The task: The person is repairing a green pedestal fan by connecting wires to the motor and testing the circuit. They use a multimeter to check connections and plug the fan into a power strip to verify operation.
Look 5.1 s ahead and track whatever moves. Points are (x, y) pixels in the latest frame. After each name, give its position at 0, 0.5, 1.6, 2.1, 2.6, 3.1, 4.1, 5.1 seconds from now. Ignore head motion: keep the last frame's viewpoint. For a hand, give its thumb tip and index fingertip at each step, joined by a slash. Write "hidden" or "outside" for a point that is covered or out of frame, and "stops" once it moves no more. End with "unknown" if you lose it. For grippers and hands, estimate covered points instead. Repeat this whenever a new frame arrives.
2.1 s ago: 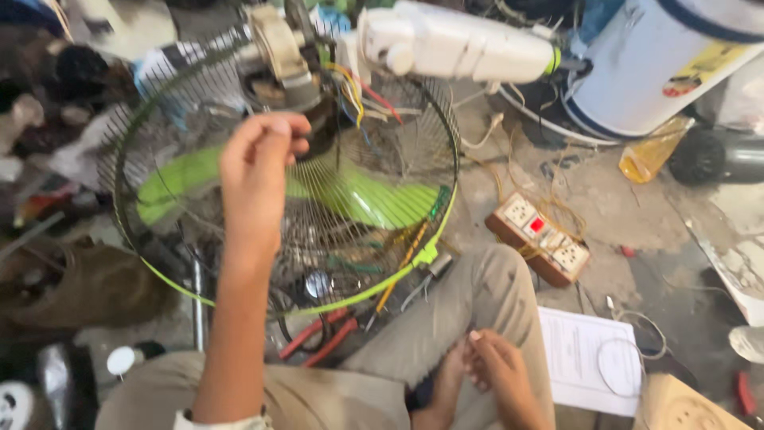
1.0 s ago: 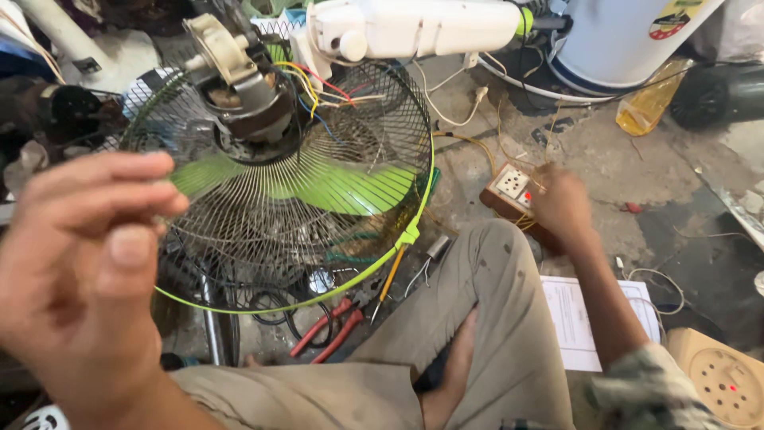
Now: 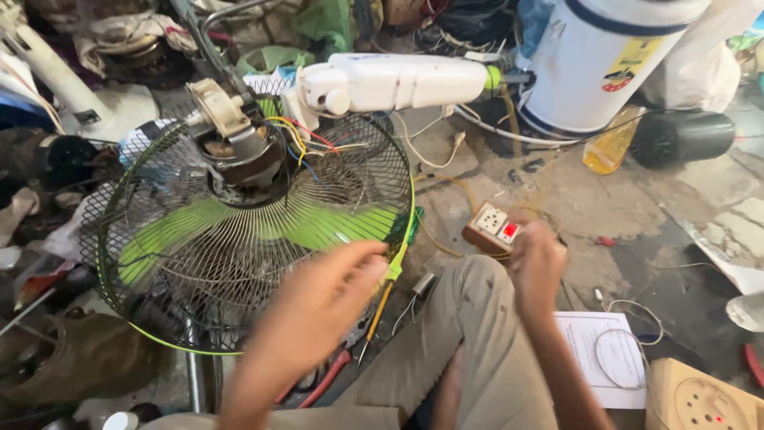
yellow two-lead test wire with plug: (516, 233) (321, 255) (375, 234) (379, 239) (285, 205) (230, 282) (237, 304) (241, 306)
left hand: (377, 273)/(375, 252) (336, 235)/(346, 211) (367, 254)/(390, 266) (366, 240)/(384, 247) (270, 218)/(285, 211) (238, 211)/(261, 212) (211, 208)/(236, 217) (213, 207)/(239, 218)
right hand: (535, 227)/(513, 229) (329, 406)/(334, 393) (419, 211)/(411, 213) (401, 212)/(403, 207) (563, 233)/(568, 223) (560, 242)/(549, 223) (552, 241)/(554, 234) (553, 224)/(548, 217)

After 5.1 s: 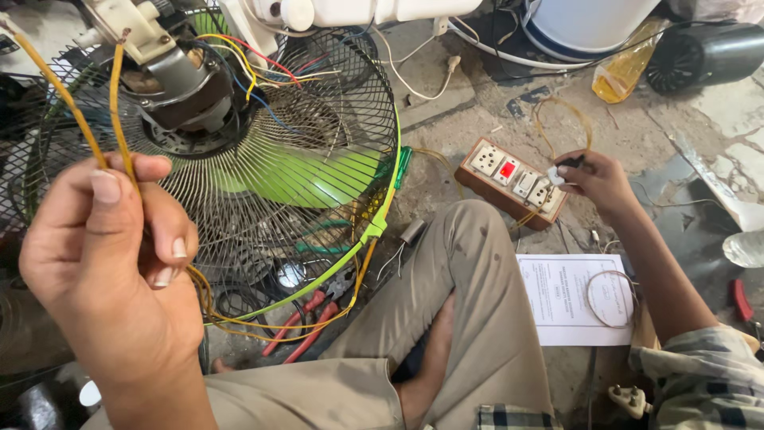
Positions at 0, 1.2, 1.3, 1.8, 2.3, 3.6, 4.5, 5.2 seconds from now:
yellow two-lead test wire with plug: (201, 284) (207, 279) (201, 285) (195, 295) (201, 307) (203, 312) (205, 321) (208, 316)
left hand: (104, 177)/(155, 189) (108, 179)/(152, 189) (103, 179)/(152, 187) (71, 199)/(120, 204) (68, 205)/(113, 207) (55, 204)/(104, 205) (65, 235)/(90, 233) (67, 224)/(94, 206)
right hand: (563, 170)/(559, 162) (540, 228)/(529, 227) (557, 244)/(545, 237) (553, 223)/(547, 218) (554, 186)/(552, 176) (561, 179)/(562, 171) (549, 184)/(550, 174) (552, 182)/(552, 171)

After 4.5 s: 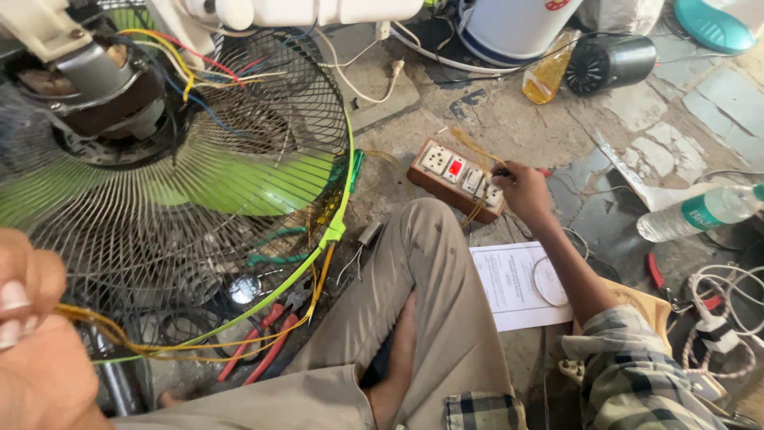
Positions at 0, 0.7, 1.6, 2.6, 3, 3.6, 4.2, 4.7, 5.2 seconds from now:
yellow two-lead test wire with plug: (149, 350) (152, 344) outside (266, 367) (219, 429) (254, 336) (268, 321) (274, 315) (279, 308)
left hand: outside outside outside (196, 364)/(204, 363) outside outside (86, 198)/(74, 204) (114, 183)/(100, 193) (128, 179)/(112, 190)
right hand: (497, 181)/(497, 171) (500, 179)/(499, 169) (516, 200)/(527, 186) (327, 285)/(302, 280) (388, 184)/(383, 154) (361, 102)/(368, 94) (340, 109)/(343, 102) stops

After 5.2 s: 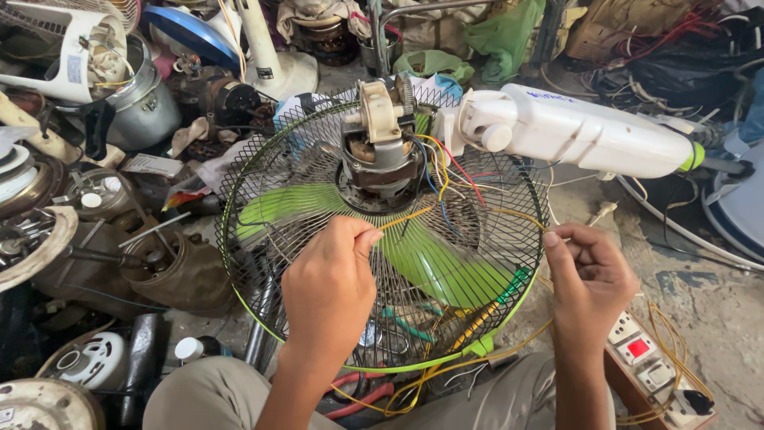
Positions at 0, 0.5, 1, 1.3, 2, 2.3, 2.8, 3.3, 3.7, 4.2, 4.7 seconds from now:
yellow two-lead test wire with plug: (420, 385) (412, 389) (415, 393) (414, 397) (430, 393) (435, 388) (438, 384) (443, 384) (448, 391) stops
left hand: (376, 231)/(363, 235) (336, 246)/(327, 249) (333, 254)/(322, 258) (333, 255)/(322, 257) (377, 251)/(368, 253) (406, 236)/(393, 240) (416, 237)/(403, 239) (420, 256)/(408, 260) (429, 264)/(416, 270) stops
right hand: (553, 237)/(558, 232) (554, 230)/(559, 228) (557, 230)/(561, 229) (558, 230)/(562, 229) (565, 234)/(571, 233) (568, 235)/(573, 232) stops

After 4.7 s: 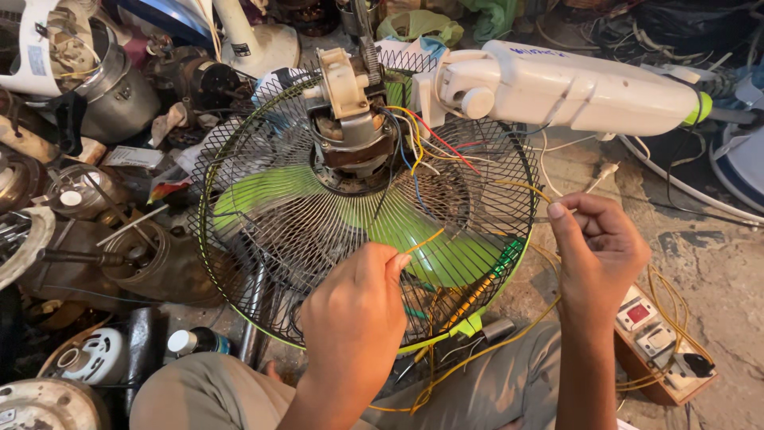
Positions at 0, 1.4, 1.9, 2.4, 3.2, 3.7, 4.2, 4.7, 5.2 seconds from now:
yellow two-lead test wire with plug: (430, 387) (431, 370) (431, 371) (431, 367) (427, 369) (431, 368) (430, 369) (423, 374) (404, 369)
left hand: (401, 258)/(387, 264) (398, 235)/(386, 240) (392, 236)/(382, 235) (377, 249)/(365, 253) (363, 235)/(351, 239) (367, 235)/(355, 239) (363, 239)/(352, 240) (324, 249)/(314, 254) (288, 265)/(284, 270)
right hand: (558, 206)/(566, 202) (558, 209)/(564, 204) (559, 209)/(567, 204) (560, 208)/(566, 204) (559, 211)/(567, 204) (560, 208)/(567, 203) (562, 209)/(567, 203) (568, 211)/(575, 205) (543, 209)/(549, 203)

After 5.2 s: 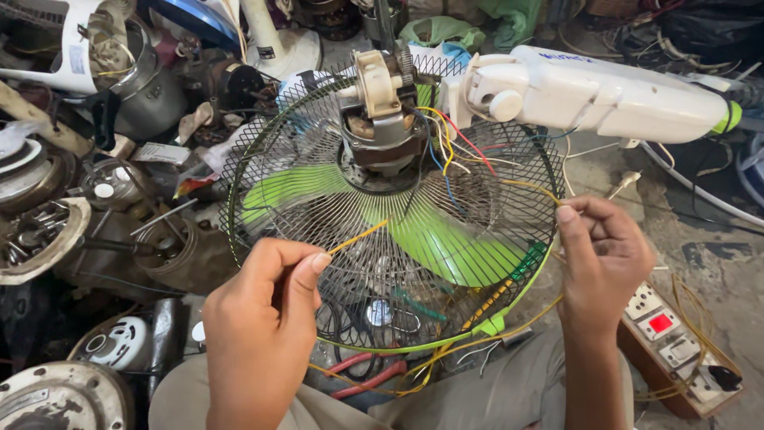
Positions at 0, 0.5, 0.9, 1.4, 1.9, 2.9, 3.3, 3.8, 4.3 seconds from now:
yellow two-lead test wire with plug: (427, 361) (423, 368) (425, 365) (435, 363) outside (492, 366) (458, 353) (468, 326) (574, 276)
left hand: (319, 256)/(314, 261) (332, 250)/(323, 258) (339, 244)/(329, 253) (330, 254)/(321, 259) (441, 292)/(455, 275) (484, 381)/(481, 362) (457, 373)/(459, 356) (487, 372)/(487, 353) (677, 290)/(680, 285)
right hand: (566, 210)/(572, 203) (567, 208)/(573, 202) (568, 208)/(574, 200) (574, 209)/(582, 204) (622, 396)/(606, 369) (501, 419)/(536, 405) (748, 371)/outside (694, 352)/(713, 343) outside

